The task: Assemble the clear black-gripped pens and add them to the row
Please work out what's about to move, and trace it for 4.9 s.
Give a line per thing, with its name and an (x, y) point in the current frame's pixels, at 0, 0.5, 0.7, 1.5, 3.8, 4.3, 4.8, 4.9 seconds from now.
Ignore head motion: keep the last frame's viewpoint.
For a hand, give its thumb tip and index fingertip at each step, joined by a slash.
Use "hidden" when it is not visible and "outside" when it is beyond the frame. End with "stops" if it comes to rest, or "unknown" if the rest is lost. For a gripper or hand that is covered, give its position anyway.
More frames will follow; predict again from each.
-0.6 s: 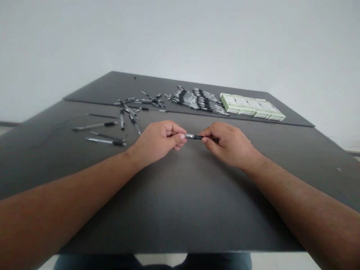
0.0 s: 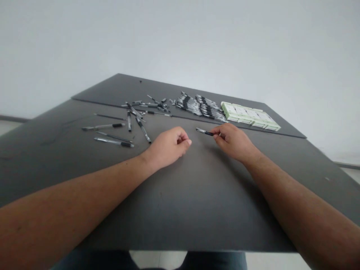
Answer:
clear black-gripped pen: (213, 134) (198, 120) stops
clear pen cap: (200, 130) (188, 118) stops
bunch of loose pen parts: (156, 105) (156, 105) (156, 105) (156, 105) hidden (161, 106) (150, 107) (149, 107)
left hand: (190, 141)/(187, 142) (190, 150)/(190, 152) (190, 150)/(190, 153) (193, 153)/(193, 156) (205, 189)/(201, 184) (203, 189)/(205, 181) (204, 188)/(201, 184) (204, 188)/(201, 183)
right hand: (215, 135)/(209, 133) (199, 121)/(197, 120) (199, 120)/(198, 119) (223, 124)/(221, 123) unknown

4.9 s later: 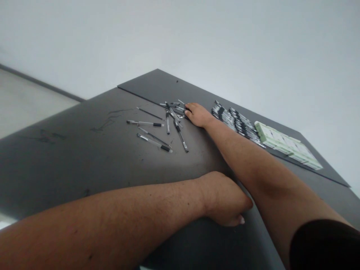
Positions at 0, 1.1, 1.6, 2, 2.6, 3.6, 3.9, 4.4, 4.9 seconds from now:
bunch of loose pen parts: (183, 110) (193, 132) (200, 139) (203, 138) stops
clear black-gripped pen barrel: hidden hidden hidden (211, 149) (211, 149) (211, 149) (210, 150) (255, 147) hidden
clear pen cap: hidden (174, 105) (174, 105) (174, 105) hidden (241, 159) hidden hidden hidden
left hand: (242, 221)/(236, 213) (242, 217)/(234, 210) (240, 217)/(232, 208) (241, 217)/(235, 209) (240, 217)/(245, 208) (237, 214)/(229, 208) (236, 213)/(227, 208) (221, 155)/(214, 154) (190, 133)/(190, 134)
right hand: (184, 111)/(184, 106) (197, 137)/(187, 129) (204, 145)/(196, 136) (210, 118)/(203, 113) (177, 111)/(172, 110) (233, 157)/(228, 152) (224, 158)/(218, 155) (254, 152)/(247, 145) unknown

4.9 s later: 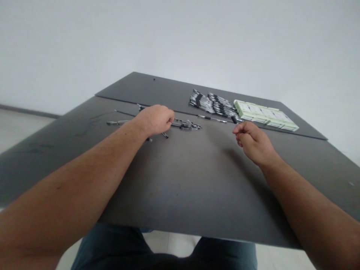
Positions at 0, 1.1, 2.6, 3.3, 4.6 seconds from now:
clear black-gripped pen barrel: hidden (212, 138) (217, 143) (218, 143) (221, 139)
thin black ink refill: hidden (187, 110) (194, 116) (192, 115) hidden
left hand: (167, 122)/(169, 123) (176, 114)/(177, 115) (200, 120)/(195, 114) (202, 119)/(195, 114) (186, 119)/(190, 112)

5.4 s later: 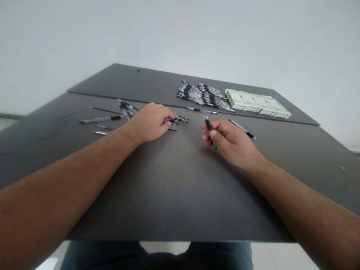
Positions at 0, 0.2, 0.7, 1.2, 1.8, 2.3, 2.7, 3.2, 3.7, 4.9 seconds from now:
clear black-gripped pen barrel: (211, 131) (211, 131) (212, 130) (212, 131) (211, 131) (211, 132) (210, 132) (209, 132) (208, 134) (204, 141)
left hand: (169, 121)/(172, 119) (163, 116)/(167, 115) (153, 109)/(159, 110) (140, 101)/(144, 99) (140, 118)/(144, 119) (137, 121)/(142, 121) (138, 121)/(142, 122) (138, 122)/(137, 123) (153, 114)/(153, 115) (183, 138)/(184, 137)
right hand: (205, 130)/(202, 129) (206, 130)/(202, 129) (206, 129)/(204, 129) (205, 131)/(204, 129) (205, 131)/(203, 130) (206, 132)/(202, 130) (206, 132)/(202, 132) (206, 133)/(202, 133) (206, 136)/(202, 136) (205, 143)/(196, 141)

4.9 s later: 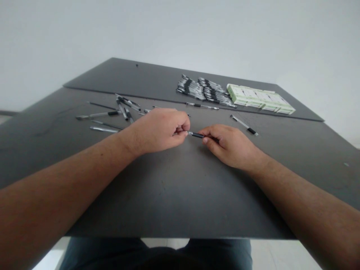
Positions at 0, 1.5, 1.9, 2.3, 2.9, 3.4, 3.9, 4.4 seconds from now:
left hand: (182, 134)/(183, 133) (192, 132)/(189, 134) stops
right hand: (205, 139)/(196, 138) (205, 137)/(203, 138) (203, 139)/(205, 139) (203, 139)/(206, 140) (202, 139)/(204, 144) (202, 141)/(205, 142) stops

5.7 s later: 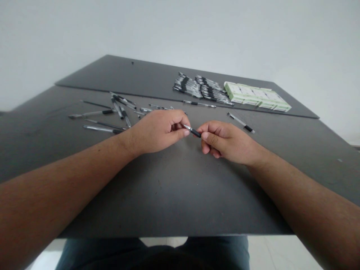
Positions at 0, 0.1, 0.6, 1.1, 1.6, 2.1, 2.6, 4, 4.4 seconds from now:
clear pen cap: hidden hidden hidden hidden (170, 125) (169, 124) (171, 129) (186, 128) (188, 128)
small silver pen tip: (188, 127) (188, 128) (189, 128) (189, 129) (192, 121) (191, 123) (190, 125) hidden hidden
left hand: (186, 131)/(186, 131) (186, 132)/(186, 131) (187, 132)/(187, 130) (186, 133)/(187, 131) (173, 115)/(173, 112) (166, 120)/(168, 121) (169, 130)/(166, 130) (182, 129)/(181, 128) (184, 129)/(182, 131)
right hand: (195, 137)/(196, 138) (194, 139)/(198, 140) (196, 134)/(195, 144) (197, 134)/(195, 141) (203, 128)/(197, 132) (204, 130)/(197, 130) (203, 132)/(196, 131) stops

